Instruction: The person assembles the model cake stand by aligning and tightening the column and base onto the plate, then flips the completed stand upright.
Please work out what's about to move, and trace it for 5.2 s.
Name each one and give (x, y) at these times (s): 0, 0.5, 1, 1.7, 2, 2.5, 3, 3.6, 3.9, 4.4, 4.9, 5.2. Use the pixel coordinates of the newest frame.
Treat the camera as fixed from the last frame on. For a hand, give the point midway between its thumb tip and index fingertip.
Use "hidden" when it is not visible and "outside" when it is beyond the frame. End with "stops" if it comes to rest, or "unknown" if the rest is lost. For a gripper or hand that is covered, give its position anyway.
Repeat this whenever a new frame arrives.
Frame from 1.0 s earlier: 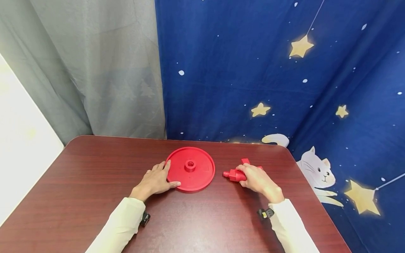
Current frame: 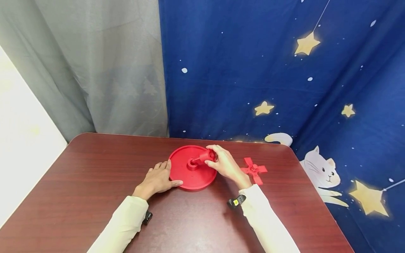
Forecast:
red threaded column: (204, 157) (197, 158) stops
right hand: (202, 155) (194, 152) (191, 152) stops

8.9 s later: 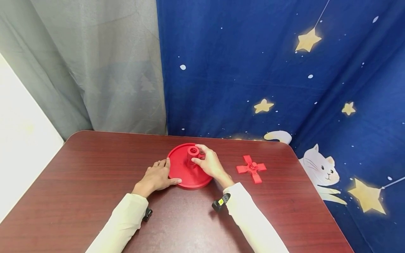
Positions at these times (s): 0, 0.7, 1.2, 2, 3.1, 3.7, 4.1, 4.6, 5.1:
red cross-shaped base: (252, 168) (252, 168) (252, 168) (252, 168) (252, 168) (252, 168) (252, 168) (250, 169) (243, 168)
right hand: (190, 153) (189, 153) (189, 153) (189, 153) (222, 153) (249, 154) (261, 162) (256, 169) (250, 172)

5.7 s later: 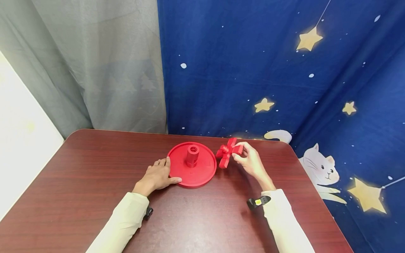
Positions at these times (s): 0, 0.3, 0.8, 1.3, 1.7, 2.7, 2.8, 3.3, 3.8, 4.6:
red cross-shaped base: (228, 151) (218, 147) (204, 147) (197, 145) (192, 145) stops
right hand: (231, 152) (218, 145) (203, 143) (193, 143) (184, 149) (200, 146) (200, 148) (197, 151) (204, 139) (204, 145)

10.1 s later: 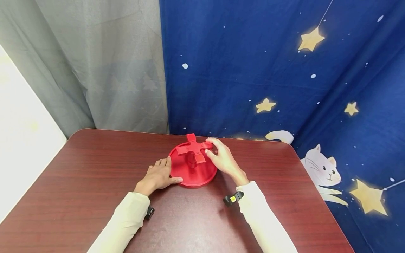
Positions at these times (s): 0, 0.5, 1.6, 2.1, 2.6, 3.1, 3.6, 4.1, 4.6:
red cross-shaped base: (195, 147) (195, 147) (195, 146) (195, 147) (195, 146) (195, 147) (195, 147) (195, 145) (197, 138)
right hand: (203, 146) (201, 150) (201, 150) (197, 152) (196, 152) (205, 165) (204, 169) (207, 168) (211, 165)

